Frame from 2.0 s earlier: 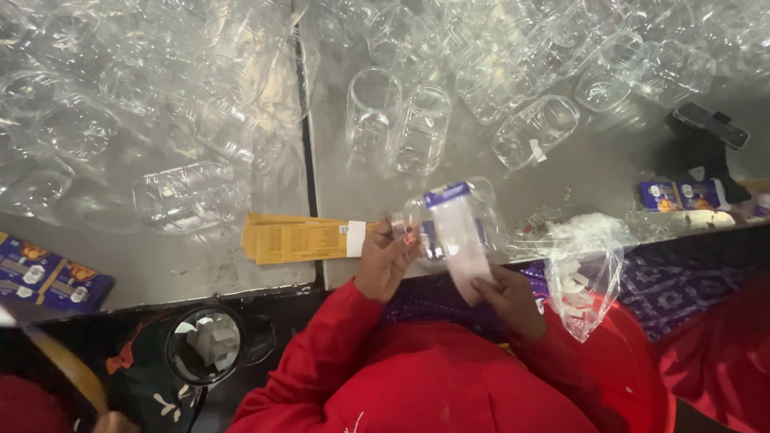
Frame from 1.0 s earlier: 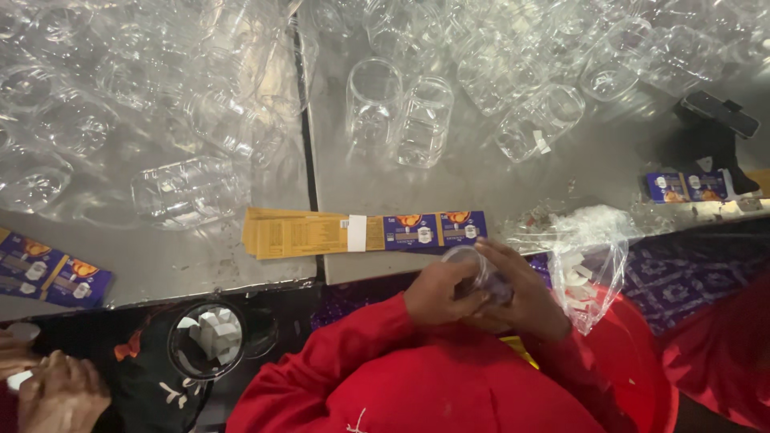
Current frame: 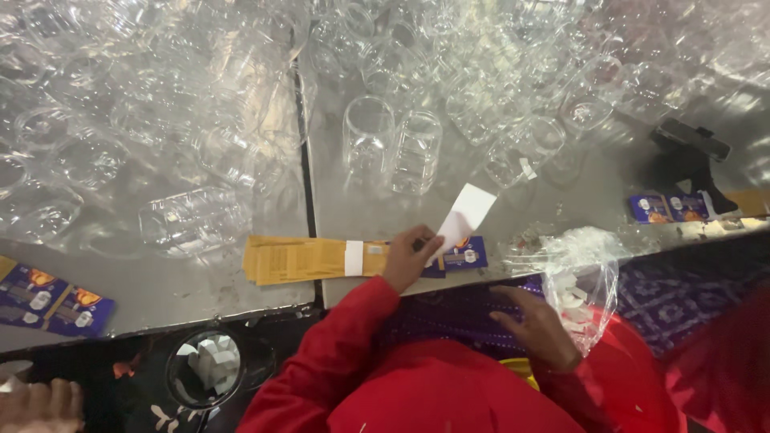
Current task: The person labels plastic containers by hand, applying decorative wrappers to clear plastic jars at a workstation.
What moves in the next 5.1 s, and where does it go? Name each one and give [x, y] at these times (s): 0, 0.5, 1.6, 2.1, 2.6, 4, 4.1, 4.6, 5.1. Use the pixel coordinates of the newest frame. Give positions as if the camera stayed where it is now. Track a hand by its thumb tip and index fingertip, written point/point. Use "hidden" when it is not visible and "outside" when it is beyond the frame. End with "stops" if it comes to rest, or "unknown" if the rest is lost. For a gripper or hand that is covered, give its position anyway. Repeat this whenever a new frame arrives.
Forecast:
clear plastic jar: [367, 140] [367, 140] [367, 140] [367, 140] [367, 140] [367, 140] [366, 138] [428, 290] [444, 306]
purple and yellow label: [423, 247] [449, 318] [426, 265] [454, 314] [446, 307] [559, 290] [606, 288] [591, 311] [479, 334]
left hand: [441, 243]/[435, 246] [487, 325]/[482, 315] [388, 229]/[392, 215] [460, 311]/[454, 302] [444, 292]/[452, 275] [367, 150]/[360, 112] [364, 151]/[360, 146] [428, 255]/[423, 247] [424, 326]/[412, 321]
right hand: [494, 316]/[495, 288] [504, 297]/[497, 287] [458, 334]/[451, 325] [471, 287]/[467, 284] [477, 277]/[473, 274] [586, 281]/[587, 275] [631, 277]/[632, 281] [591, 284]/[595, 272] [490, 321]/[490, 323]

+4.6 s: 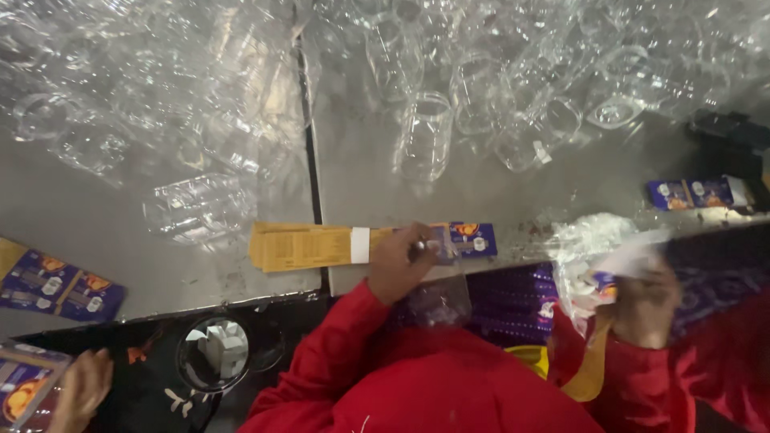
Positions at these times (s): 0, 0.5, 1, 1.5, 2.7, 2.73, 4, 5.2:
clear plastic jar: [436, 279] [452, 296] [461, 296] [459, 267] [489, 292] [494, 291] hidden hidden
purple and yellow label: [608, 307] [487, 326] [489, 318] [495, 289] [504, 302] [508, 301] hidden hidden
purple and yellow label: hidden hidden hidden hidden [384, 246] [384, 246] [483, 333] [464, 314]
left hand: [437, 243]/[432, 235] [431, 315]/[420, 310] [432, 302]/[428, 283] [421, 246]/[422, 238] [485, 308]/[487, 287] [483, 302]/[483, 282] [499, 329]/[492, 316] [479, 291]/[478, 273]
right hand: [608, 276]/[613, 264] [499, 311]/[499, 312] [492, 280]/[489, 275] [481, 328]/[473, 264] [485, 326]/[489, 259] [493, 322]/[498, 259] [507, 309]/[500, 285] [500, 286]/[505, 262]

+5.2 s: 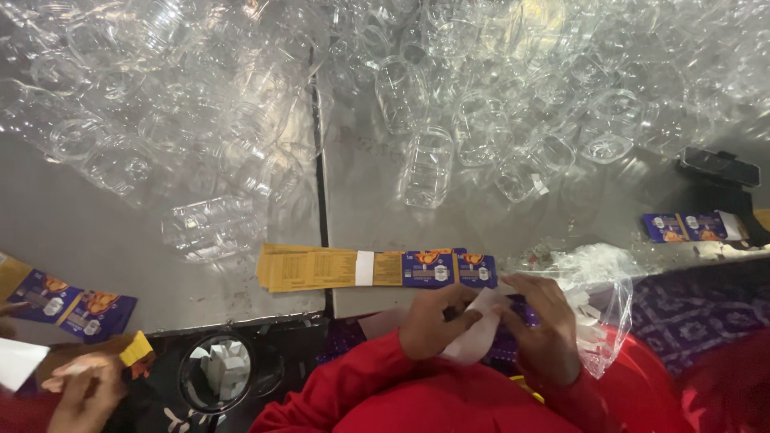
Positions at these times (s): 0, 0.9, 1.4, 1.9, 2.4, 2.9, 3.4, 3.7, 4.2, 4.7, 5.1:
purple and yellow label: [463, 337] [452, 341] [449, 338] [440, 325] [359, 292] [399, 272] [458, 333] [457, 338] [451, 341] [440, 311] [466, 310]
left hand: [478, 318]/[477, 301] [469, 311]/[478, 295] [459, 307]/[467, 293] [449, 302]/[451, 292] [344, 236]/[336, 226] [368, 219]/[361, 210] [452, 320]/[451, 313] [463, 319]/[465, 300] [458, 311]/[468, 299] [437, 300]/[441, 279] [457, 297]/[471, 283]
right hand: [497, 312]/[502, 289] [488, 310]/[489, 290] [483, 305]/[482, 290] [533, 277]/[526, 275] [478, 326]/[478, 324] [424, 361]/[419, 352] [478, 308]/[468, 316] [482, 307]/[482, 292] [475, 309]/[474, 297] [551, 289]/[554, 280] [593, 292]/[593, 282]

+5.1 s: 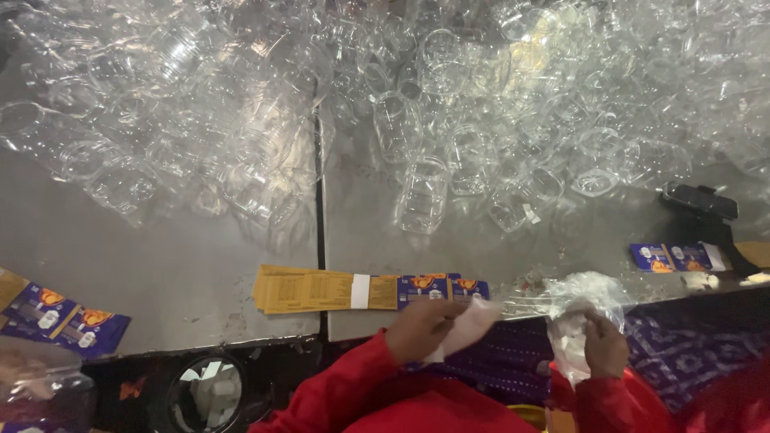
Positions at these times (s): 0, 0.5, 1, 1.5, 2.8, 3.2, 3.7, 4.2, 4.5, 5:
clear plastic jar: [422, 196] [422, 196] [419, 192] [421, 299] [450, 346] [441, 277] [460, 329] [515, 352] hidden hidden
purple and yellow label: [462, 332] [511, 343] [605, 328] [572, 337] [462, 338] [454, 317] [468, 342] [524, 365] hidden hidden
left hand: [453, 319]/[467, 305] [501, 290]/[519, 286] [432, 206]/[411, 176] [428, 295]/[407, 256] [430, 329]/[430, 304] [417, 301]/[411, 288] [442, 332]/[432, 326] [466, 335]/[460, 316] [431, 306]/[430, 296] [419, 296]/[416, 292]
right hand: [589, 316]/[589, 306] [520, 335]/[513, 331] [608, 314]/[605, 309] [593, 323]/[591, 319] [466, 371]/[468, 307] [483, 351]/[477, 330] [486, 327]/[494, 321] [507, 372]/[510, 316] [525, 358]/[529, 334] [497, 366]/[496, 336]

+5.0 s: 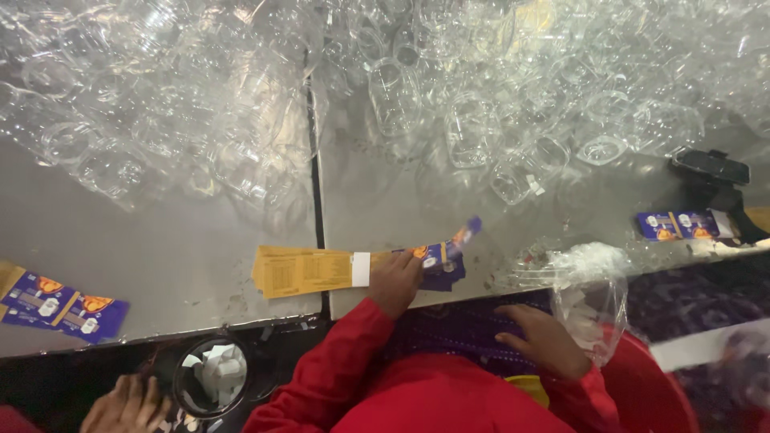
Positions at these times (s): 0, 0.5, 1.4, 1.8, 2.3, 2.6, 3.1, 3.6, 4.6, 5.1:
purple and yellow label: [385, 265] [454, 239] [462, 336] [459, 333] [452, 337] [452, 338] [450, 318] [406, 292] [396, 299] [466, 337]
left hand: [419, 270]/[417, 265] [447, 249]/[447, 252] [467, 317]/[474, 299] [465, 315]/[476, 299] [455, 316]/[466, 298] [457, 314]/[466, 298] [445, 305]/[442, 295] [362, 250]/[361, 241] [323, 241]/[324, 223] [458, 333]/[455, 323]
right hand: [499, 337]/[498, 308] [471, 327]/[474, 293] [486, 301]/[483, 288] [491, 295]/[487, 290] [488, 292]/[484, 288] [476, 312]/[477, 299] [527, 283]/[514, 284] [458, 358]/[453, 350] [459, 354]/[465, 350] [475, 312]/[473, 312]

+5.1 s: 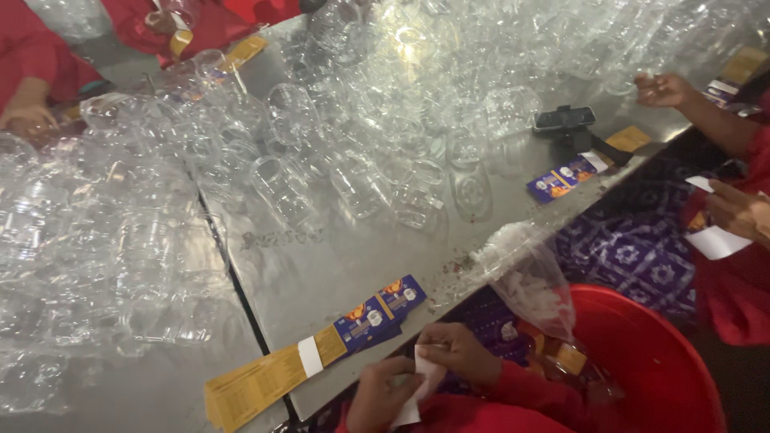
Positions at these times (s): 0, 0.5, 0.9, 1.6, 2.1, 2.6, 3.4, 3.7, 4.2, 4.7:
purple and yellow label: [421, 381] [410, 370] [413, 371] [410, 380] [393, 359] [424, 350] [512, 297] [525, 292] [496, 302] [473, 323]
clear plastic jar: [359, 183] [359, 183] [359, 183] [359, 183] [359, 183] [359, 183] [359, 183] [354, 180] [339, 213] [329, 257]
left hand: [418, 378]/[413, 370] [405, 360]/[402, 343] [405, 362]/[406, 344] [401, 362]/[406, 344] [383, 358]/[378, 341] [410, 347]/[415, 328] [405, 210]/[392, 182] [385, 188]/[371, 189] [366, 219]/[334, 190] [326, 260]/[287, 228]
right hand: [421, 351]/[421, 352] [415, 348]/[410, 332] [429, 328]/[426, 327] [411, 350]/[408, 340] [496, 273]/[491, 274] [485, 277]/[477, 279] [514, 279]/[514, 275] [531, 285]/[521, 281] [510, 294]/[502, 287] [479, 309]/[472, 304]

